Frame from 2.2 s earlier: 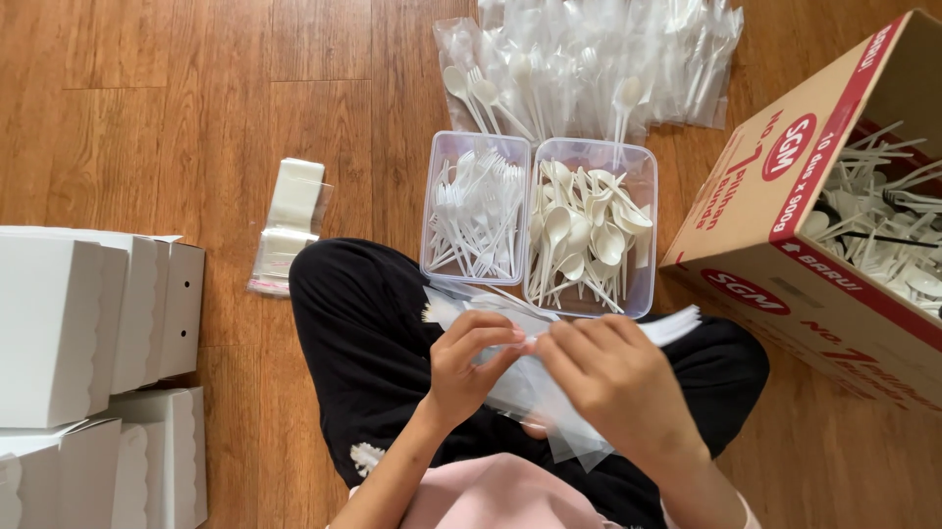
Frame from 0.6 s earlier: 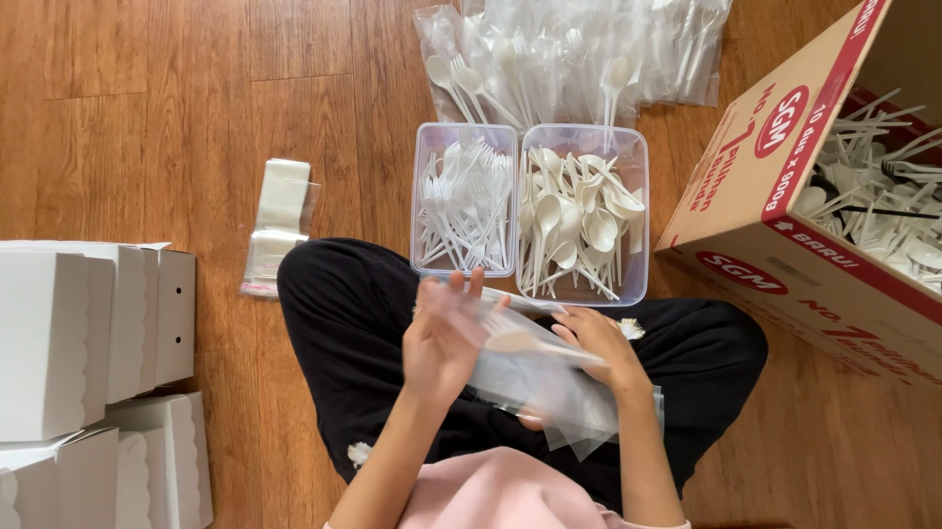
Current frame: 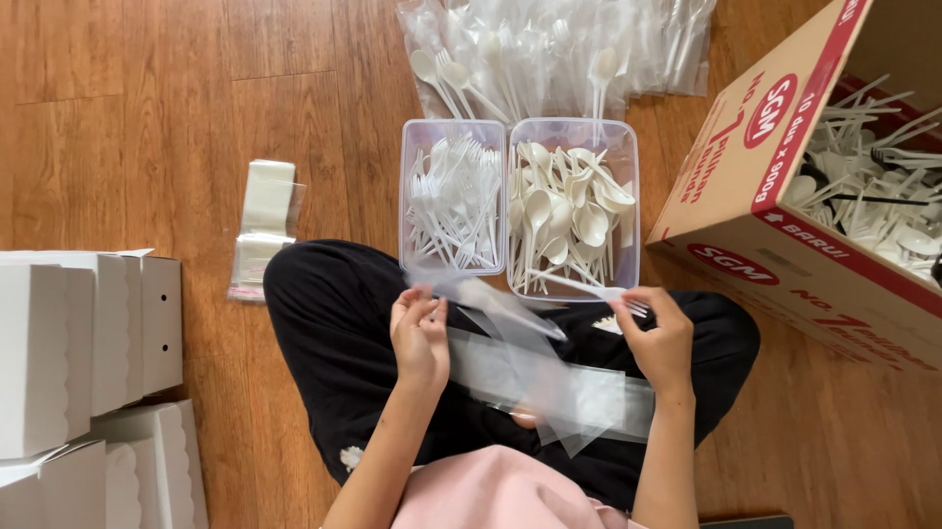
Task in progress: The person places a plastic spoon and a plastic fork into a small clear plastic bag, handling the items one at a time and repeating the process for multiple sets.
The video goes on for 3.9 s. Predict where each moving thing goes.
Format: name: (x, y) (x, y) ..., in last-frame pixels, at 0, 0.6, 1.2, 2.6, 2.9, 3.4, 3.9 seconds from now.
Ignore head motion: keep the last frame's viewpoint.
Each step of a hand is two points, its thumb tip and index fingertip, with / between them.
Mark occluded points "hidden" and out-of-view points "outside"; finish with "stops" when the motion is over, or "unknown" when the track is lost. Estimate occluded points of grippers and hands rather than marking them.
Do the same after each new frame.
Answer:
white plastic fork: (592, 289) (554, 231) (468, 249) stops
clear plastic bag: hidden hidden (524, 364) (519, 364) (531, 372) (537, 359) (498, 341)
white plastic spoon: hidden hidden hidden hidden (598, 227) (606, 302) (632, 392)
left hand: (435, 302)/(410, 297) (491, 317)/(456, 287) (520, 367)/(512, 368) (516, 351)/(488, 346) (531, 367)/(534, 361) (525, 354)/(495, 314) (510, 349)/(486, 335)
right hand: (610, 302)/(622, 296) (573, 243)/(598, 253) (526, 361)/(516, 326) (575, 283)/(569, 270) (597, 247)/(591, 236) (679, 300)/(683, 294) (731, 428)/(737, 415)

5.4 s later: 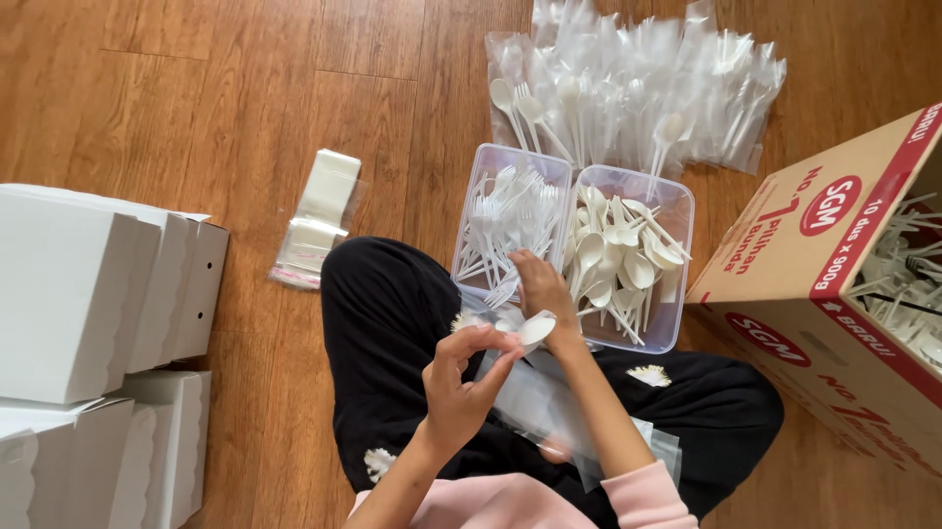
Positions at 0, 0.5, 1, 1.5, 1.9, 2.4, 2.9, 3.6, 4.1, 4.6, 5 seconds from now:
white plastic fork: (509, 285) (668, 287) (624, 358) (583, 385) (583, 343) (555, 340) (518, 323) hidden hidden hidden hidden
clear plastic bag: (518, 345) (573, 364) (621, 408) (656, 440) (732, 421) (629, 371) (537, 327) (542, 330) (540, 331) (542, 331) (557, 333)
white plastic spoon: (533, 331) (588, 355) (639, 399) (656, 429) (738, 423) (637, 375) (553, 337) (559, 340) (555, 343) (556, 342) (568, 343)
left hand: (518, 354)/(487, 331) (542, 364)/(522, 347) (565, 384)/(547, 368) (590, 391)/(583, 365) (573, 344)/(571, 321) (559, 333)/(578, 332) (449, 315)/(467, 277) (498, 349)/(495, 299) (486, 316)/(489, 310) (499, 332)/(501, 308) (511, 320)/(513, 292)
right hand: (525, 289)/(511, 255) (657, 286)/(723, 268) (641, 372)/(644, 339) (629, 423)/(599, 381) (726, 415)/(707, 352) (530, 363)/(539, 316) (559, 353)/(563, 344) (573, 363)/(581, 346) (557, 401)/(565, 385) (590, 387)/(579, 382) (592, 383)/(582, 376)

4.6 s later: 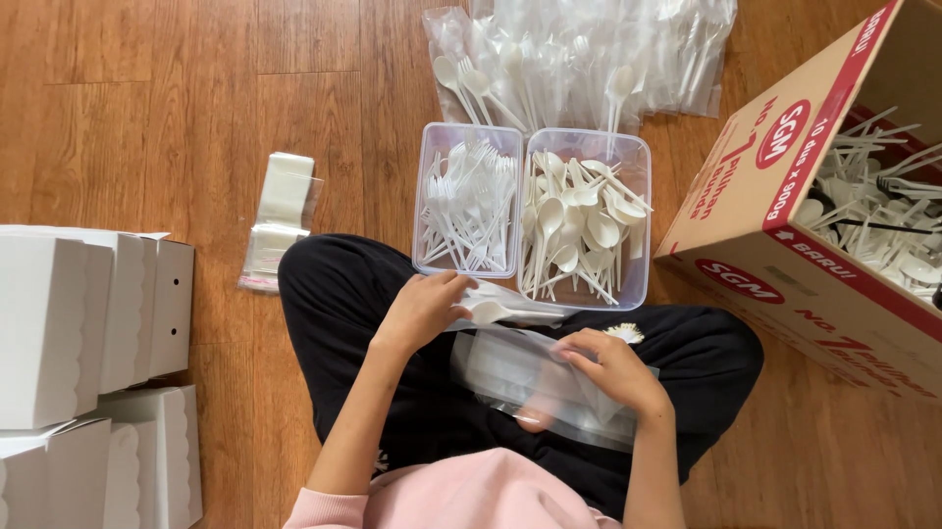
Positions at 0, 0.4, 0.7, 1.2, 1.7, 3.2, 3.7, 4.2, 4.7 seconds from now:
clear plastic bag: (537, 360) (538, 360) (533, 360) (529, 351) (576, 343) (501, 317) (504, 326) (499, 340) (494, 347)
white plastic spoon: hidden hidden hidden hidden hidden (568, 264) (585, 251) (692, 272) (627, 368)
left hand: (471, 314)/(468, 289) (475, 299)/(475, 271) (453, 307)/(454, 271) (470, 291)/(467, 252) (519, 326)/(526, 322) (505, 308)/(491, 305) (512, 323)/(489, 318) (519, 337)/(493, 331) (527, 345)/(497, 334)
right hand: (564, 356)/(553, 352) (564, 351)/(554, 345) (549, 365)/(541, 339) (555, 349)/(539, 335) (610, 334)/(581, 327) (558, 273)/(557, 261) (580, 262)/(575, 251) (757, 283)/(776, 283) (721, 386)/(711, 405)

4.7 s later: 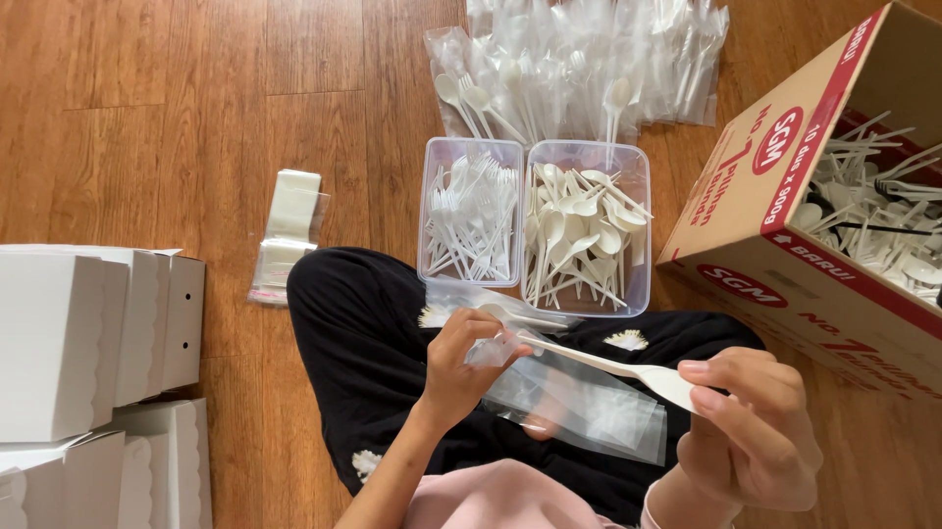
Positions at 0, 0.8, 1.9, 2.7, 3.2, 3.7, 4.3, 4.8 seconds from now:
clear plastic bag: (497, 353) (440, 332) (307, 323) (482, 350) (507, 362) (455, 347) (466, 308) (507, 362)
white plastic spoon: (626, 369) (501, 344) (416, 331) (488, 342) (506, 338) (469, 289) (464, 270) (502, 318)
white plastic fork: hidden hidden (495, 230) (645, 365) (512, 332) (478, 275) (469, 261) (499, 311)
left hand: (529, 350)/(500, 340) (529, 358)/(520, 338) (453, 337)/(444, 330) (511, 348)/(499, 327) (505, 340)/(493, 320) (476, 289)/(462, 253) (470, 248)/(472, 244) (471, 313)/(444, 299)
right hand: (717, 384)/(707, 402) (533, 354)/(505, 335) (496, 257)/(488, 257) (642, 369)/(711, 364) (542, 392)/(592, 298) (581, 348)/(605, 279) (566, 333)/(569, 283) (535, 341)/(548, 272)

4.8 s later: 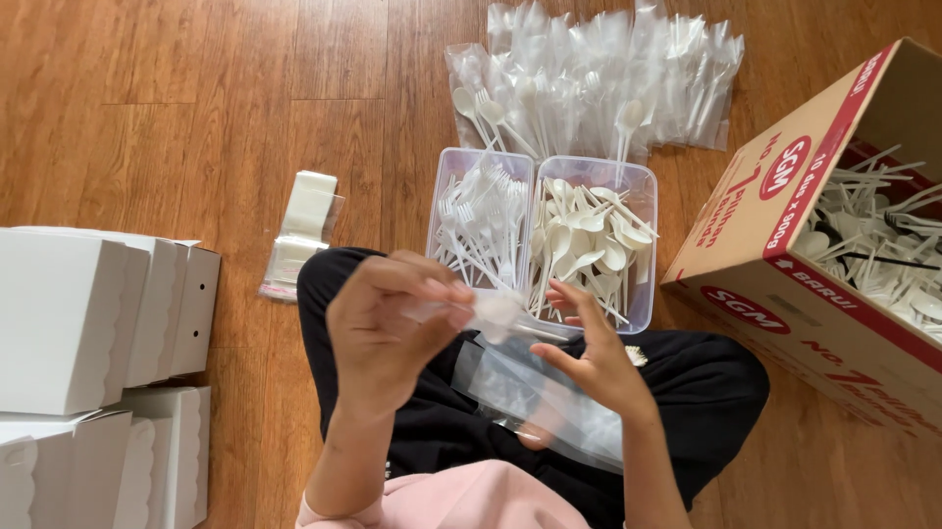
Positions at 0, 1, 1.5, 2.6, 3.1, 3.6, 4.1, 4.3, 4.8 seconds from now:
clear plastic bag: (478, 312) (507, 326) (504, 323) (525, 330) stops
white plastic spoon: (497, 314) (514, 325) (525, 325) (527, 333) stops
white plastic fork: (497, 312) (517, 323) (521, 322) hidden hidden hidden hidden hidden hidden
clear plastic bag: hidden hidden hidden (515, 360) (481, 312) (479, 311) (475, 283) (476, 302) (467, 296)
white plastic spoon: hidden hidden hidden (555, 258) (555, 258) (558, 262) (618, 256) (610, 373) (519, 419)
left hand: (471, 312)/(446, 297) (455, 332)/(478, 340) (457, 328)/(483, 309) (483, 364)/(501, 359) (471, 335)/(457, 286) (466, 316)/(444, 292) (485, 315)/(472, 270) (474, 311)/(456, 276) (473, 315)/(459, 279)
right hand: (534, 350)/(551, 283) (548, 348)/(544, 297) (567, 358)/(569, 344) (570, 278)/(578, 255) (552, 290)/(549, 270) (555, 293)/(545, 278) (596, 274)/(663, 245) (537, 355)/(565, 363) (505, 415)/(506, 410)

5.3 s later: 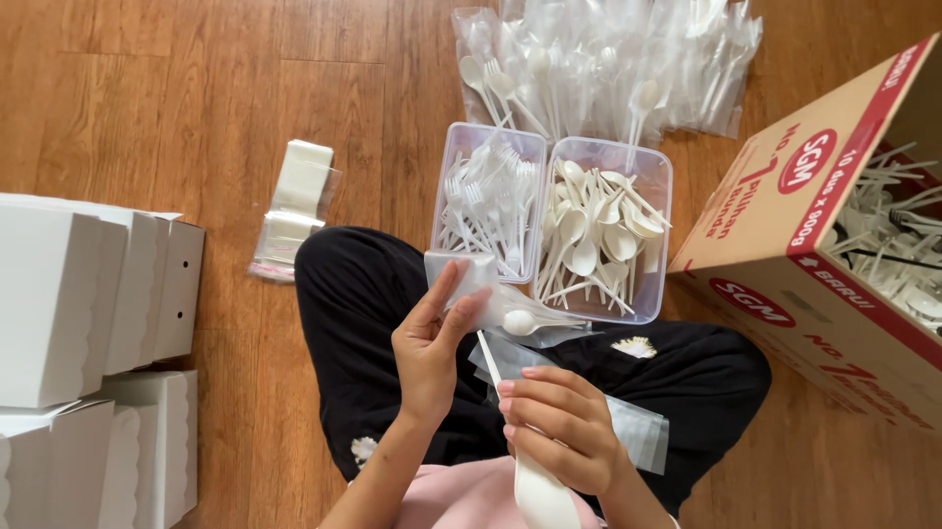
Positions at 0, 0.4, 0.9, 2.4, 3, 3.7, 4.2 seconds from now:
clear plastic bag: (462, 287) (461, 288) (461, 285) (501, 319) (472, 320) (445, 323) (476, 336)
white plastic spoon: (523, 433) (491, 413) (489, 409) (533, 405) (465, 326) (433, 328) (470, 336)
white plastic fork: hidden hidden hidden hidden hidden (526, 226) (545, 218)
left hand: (468, 303)/(454, 266) (462, 304)/(452, 265) (455, 298)/(449, 263) (493, 349)/(501, 320) (456, 347)/(469, 322) (448, 336)/(428, 312) (484, 350)/(463, 323)
right hand: (509, 433)/(508, 432) (491, 407)/(482, 405) (490, 401)/(482, 401) (520, 376)/(512, 350) (558, 239)/(557, 223) (524, 243)/(534, 207) (535, 220)/(547, 204)

